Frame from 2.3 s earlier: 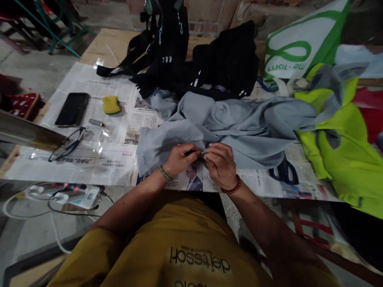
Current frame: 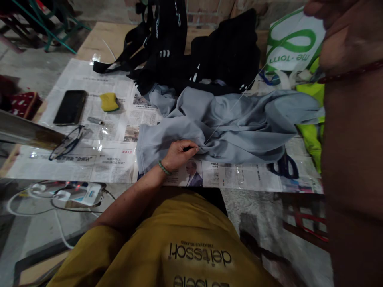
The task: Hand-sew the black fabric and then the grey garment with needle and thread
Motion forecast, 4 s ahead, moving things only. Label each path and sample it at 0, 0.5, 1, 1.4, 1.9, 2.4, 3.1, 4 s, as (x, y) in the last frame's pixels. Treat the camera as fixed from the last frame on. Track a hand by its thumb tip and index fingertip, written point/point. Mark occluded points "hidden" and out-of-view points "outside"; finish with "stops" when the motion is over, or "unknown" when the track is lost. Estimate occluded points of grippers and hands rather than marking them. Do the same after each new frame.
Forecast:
sewing needle with thread: hidden hidden (198, 154) (199, 153) (200, 151) (201, 153) (204, 141) (234, 112)

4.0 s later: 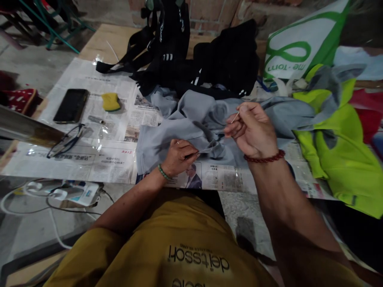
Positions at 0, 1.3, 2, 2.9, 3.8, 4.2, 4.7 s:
sewing needle with thread: (235, 116) hidden hidden hidden (201, 146) (200, 144) (197, 147)

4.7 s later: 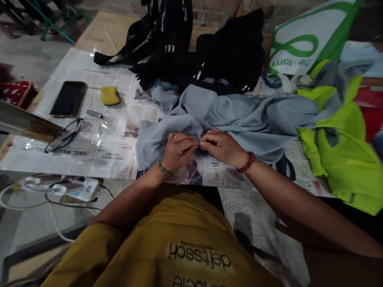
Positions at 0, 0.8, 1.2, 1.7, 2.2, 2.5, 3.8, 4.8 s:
sewing needle with thread: (199, 143) (200, 147) (202, 145) (205, 146) (274, 115) (341, 93) (362, 69) (241, 132)
left hand: (198, 145)/(199, 146) (200, 145)/(198, 148) (200, 146)/(199, 149) (194, 145)/(195, 148) (196, 145)/(197, 149) (197, 145)/(197, 149) (196, 148)/(197, 152) (182, 155)/(188, 154)
right hand: (201, 142)/(200, 147) (201, 149)/(199, 148) (207, 146)/(203, 146) (212, 149)/(211, 148) (268, 118)/(261, 121) (325, 96)/(315, 101) (351, 71)/(354, 76) (245, 125)/(244, 128)

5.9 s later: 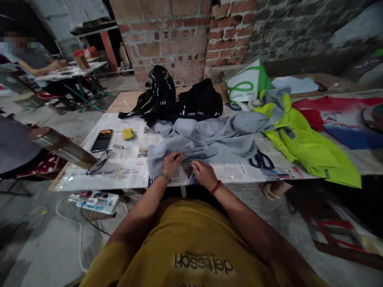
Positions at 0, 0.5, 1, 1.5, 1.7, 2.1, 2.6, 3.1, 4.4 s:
sewing needle with thread: (191, 163) (191, 160) (190, 159) (191, 159) (192, 160) (192, 159) (191, 158) (189, 157) (219, 106)
left hand: (182, 156)/(183, 156) (183, 157)/(184, 156) (186, 159)/(188, 157) (187, 159)/(190, 160) (188, 161)/(191, 162) (188, 162)/(192, 162) (185, 160)/(189, 159) (185, 161)/(190, 160) (185, 163)/(188, 163)
right hand: (193, 166)/(190, 166) (192, 161)/(190, 161) (192, 162)/(189, 161) (193, 163)/(191, 162) (194, 163)/(192, 162) (194, 163)/(193, 160) (200, 155)/(199, 154) (190, 154)/(189, 156) (218, 103)/(220, 104)

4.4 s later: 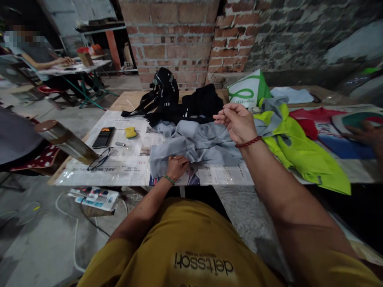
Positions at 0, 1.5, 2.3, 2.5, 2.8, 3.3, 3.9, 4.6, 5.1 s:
sewing needle with thread: (224, 110) (194, 149) (189, 155) (187, 154) (190, 152) (190, 152) (193, 159) (187, 161) (190, 161)
right hand: (223, 107)/(225, 108) (198, 152)/(193, 152) (194, 157)/(187, 158) (192, 155)/(185, 155) (189, 153)/(188, 155) (189, 153)/(189, 157) (195, 160)/(193, 161) (188, 163)/(189, 163) (190, 162)/(191, 165)

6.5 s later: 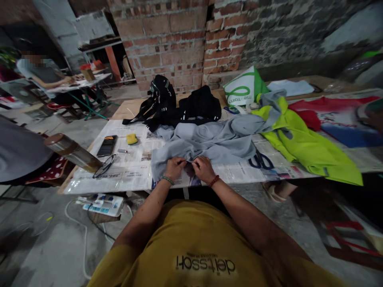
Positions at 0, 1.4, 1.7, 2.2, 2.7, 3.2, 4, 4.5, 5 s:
sewing needle with thread: (191, 162) (197, 154) (204, 146) (223, 116) (239, 94) (203, 147) (218, 143) (255, 156) (275, 170)
left hand: (185, 162)/(187, 161) (186, 161)/(184, 168) (187, 162)/(185, 167) (187, 162)/(184, 168) (187, 162)/(186, 168) (188, 163)/(189, 166) (182, 169)/(185, 167) stops
right hand: (193, 162)/(193, 166) (197, 152)/(196, 154) (205, 145)/(203, 144) (223, 114)/(222, 116) (241, 90)/(239, 93) (204, 145)/(203, 146) (217, 139)/(217, 141) (258, 154)/(256, 152) (282, 173)/(277, 166)

